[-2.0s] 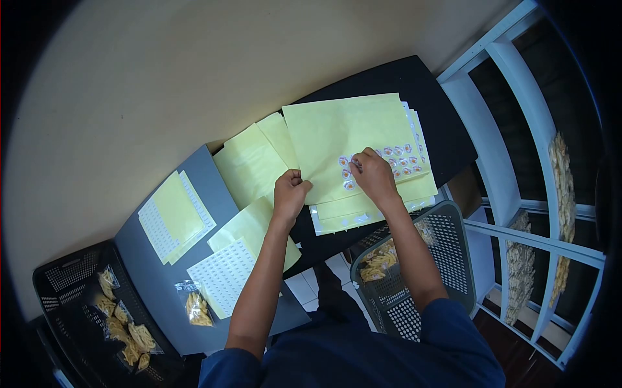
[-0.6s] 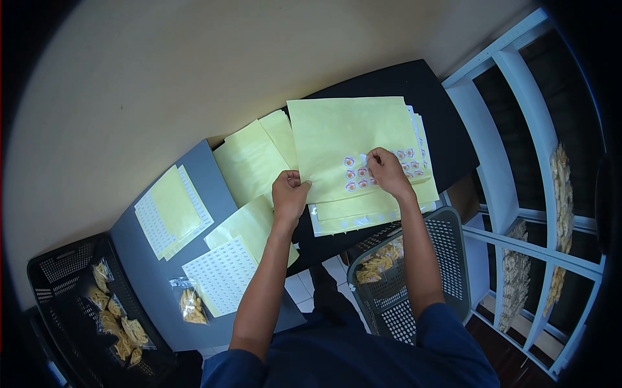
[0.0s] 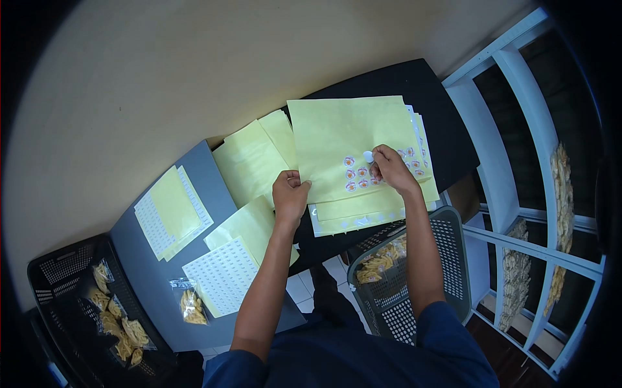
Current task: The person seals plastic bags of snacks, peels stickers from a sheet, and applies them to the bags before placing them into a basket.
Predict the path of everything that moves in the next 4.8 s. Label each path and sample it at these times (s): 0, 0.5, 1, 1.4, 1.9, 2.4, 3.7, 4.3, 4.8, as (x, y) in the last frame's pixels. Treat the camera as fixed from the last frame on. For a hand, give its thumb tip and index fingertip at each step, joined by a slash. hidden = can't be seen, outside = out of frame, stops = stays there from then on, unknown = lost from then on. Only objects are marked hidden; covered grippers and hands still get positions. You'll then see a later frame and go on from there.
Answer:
clear bag of yellow snack sticks: (191, 304) (191, 304) (191, 304) (191, 304) (191, 304) (184, 306) (181, 316) stops
round red and white sticker: (368, 156) (375, 150) (297, 232) (221, 296) (201, 328) (203, 320) (181, 315) stops
left hand: (308, 183)/(300, 176) (299, 178)/(286, 160) (291, 236)/(291, 219) (219, 288)/(207, 280) (170, 318)/(162, 306) (185, 311)/(180, 298) (177, 319)/(175, 302) (177, 314)/(177, 301) (179, 313)/(175, 299)
right hand: (373, 151)/(369, 160) (380, 146)/(374, 151) (315, 232)/(307, 231) (230, 300)/(225, 294) (205, 329)/(206, 325) (202, 321)/(203, 314) (178, 316)/(187, 311) (180, 318)/(186, 312) (182, 322)/(177, 316)

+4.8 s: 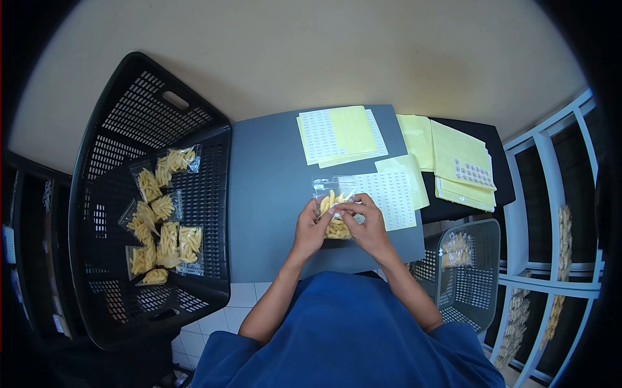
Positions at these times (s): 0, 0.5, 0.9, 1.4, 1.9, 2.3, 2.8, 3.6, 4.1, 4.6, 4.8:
clear bag of yellow snack sticks: (335, 210) (335, 212) (336, 213) (335, 214) (337, 214) (366, 229) (451, 249) (451, 276) stops
round red and white sticker: (336, 210) (337, 211) (338, 212) (337, 212) (341, 212) (366, 229) hidden hidden hidden hidden hidden
left hand: (331, 210)/(329, 197) (332, 210)/(330, 199) (333, 209)/(325, 196) (332, 211)/(323, 195) (325, 208)/(324, 196) (351, 216)/(355, 207) (445, 245)/(448, 234) (447, 251)/(451, 246) (458, 247)/(462, 240) (392, 206)/(395, 196) (303, 225)/(304, 216)
right hand: (343, 214)/(338, 207) (344, 214)/(343, 205) (340, 212)/(344, 206) (339, 211)/(344, 204) (339, 215)/(346, 206) (369, 228)/(377, 215) (446, 257)/(451, 246) (452, 278)/(453, 283) (464, 276)/(466, 277) (441, 164)/(441, 158) (337, 165)/(335, 156)

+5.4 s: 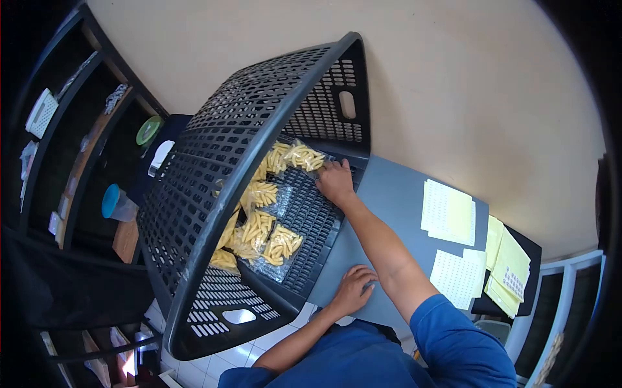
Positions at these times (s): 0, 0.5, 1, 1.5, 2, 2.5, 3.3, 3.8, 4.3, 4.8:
clear bag of yellow snack sticks: (306, 157) (378, 216) (426, 228) (442, 283) (436, 294) (429, 302) (422, 289) (410, 274) stops
left hand: (371, 287)/(376, 280) (381, 249)/(381, 236) (427, 219)/(421, 217) (446, 272)/(444, 269) (438, 280)/(437, 280) (432, 284)/(431, 285) (421, 267)/(418, 270) (421, 264)/(422, 250) (433, 301)/(438, 285) (433, 303)/(439, 286)
right hand: (320, 182)/(322, 174) (404, 206)/(405, 202) (458, 238)/(465, 227) (454, 268)/(452, 267) (447, 284)/(444, 284) (438, 290)/(437, 290) (454, 278)/(450, 278) (446, 275)/(455, 255) (464, 279)/(486, 268) (466, 286)/(484, 269)

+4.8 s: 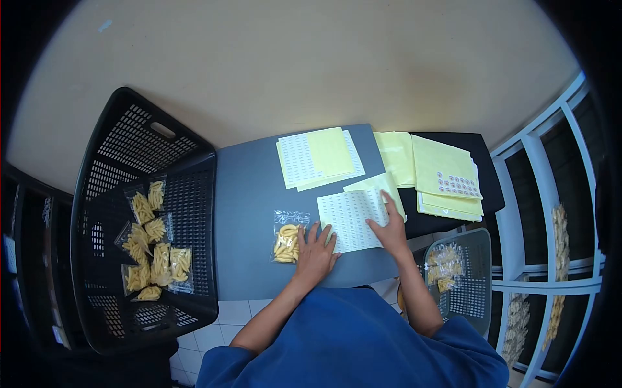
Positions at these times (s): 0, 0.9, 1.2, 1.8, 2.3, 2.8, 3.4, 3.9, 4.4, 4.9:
clear bag of yellow snack sticks: (289, 238) (289, 238) (289, 238) (289, 238) (289, 238) (291, 236) (307, 240) (317, 237) stops
small white label: hidden (327, 209) (330, 210) (342, 216) (332, 221) (356, 219) (315, 225) (303, 225) stops
left hand: (339, 254)/(334, 234) (321, 214)/(323, 210) (327, 215)/(329, 210) (341, 218)/(339, 213) (327, 222)/(329, 222) (293, 233)/(272, 222) (303, 229)/(295, 222) (298, 228)/(307, 223) stops
right hand: (367, 221)/(382, 192) (335, 213)/(336, 209) (331, 212)/(333, 208) (345, 213)/(346, 209) (337, 222)/(339, 220) (355, 218)/(355, 218) (314, 228)/(315, 227) (305, 227)/(307, 223) stops

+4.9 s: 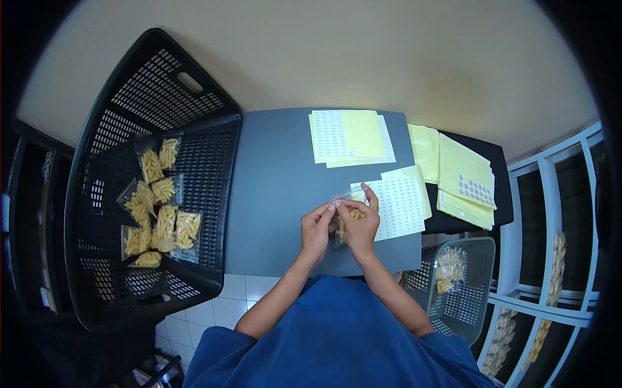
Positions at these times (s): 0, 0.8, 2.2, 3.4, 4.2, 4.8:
clear bag of yellow snack sticks: (348, 218) (346, 220) (420, 220) hidden hidden hidden
small white label: (334, 203) (335, 206) (400, 203) hidden hidden hidden
left hand: (332, 205)/(339, 199) (332, 206)/(340, 205) (402, 200)/(404, 203) (467, 188)/(461, 189) (461, 191)/(458, 189) (459, 193)/(455, 190)
right hand: (338, 204)/(342, 200) (337, 207)/(341, 206) (478, 243)/(479, 240) (476, 184)/(475, 180) (468, 186)/(468, 186) (470, 186)/(469, 184)

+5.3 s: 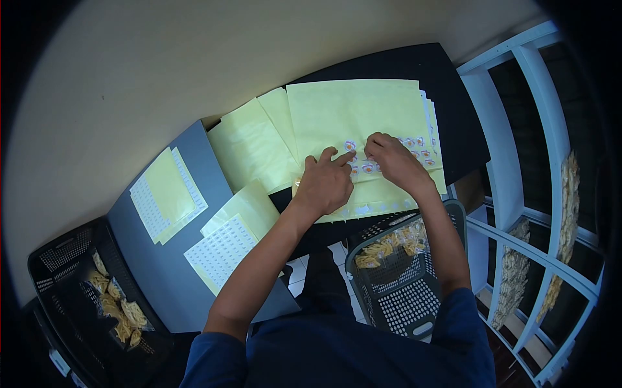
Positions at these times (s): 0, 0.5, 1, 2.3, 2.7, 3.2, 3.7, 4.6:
clear bag of yellow snack sticks: hidden hidden (305, 225) (174, 326) stops
round red and white sticker: (367, 155) (381, 147) (373, 231) (179, 327) stops
left hand: (346, 180)/(342, 174) (349, 181)/(344, 177) (282, 196)/(289, 205) (170, 332)/(166, 314) (173, 328)/(169, 308) (169, 327)/(165, 308) (176, 326)/(170, 309) (174, 324)/(171, 309)
right hand: (377, 157)/(373, 154) (393, 157)/(390, 153) (374, 229)/(379, 226) (179, 330)/(181, 325) (179, 331)/(180, 324) (176, 326)/(178, 318) (178, 328)/(179, 321) (181, 335)/(170, 326)

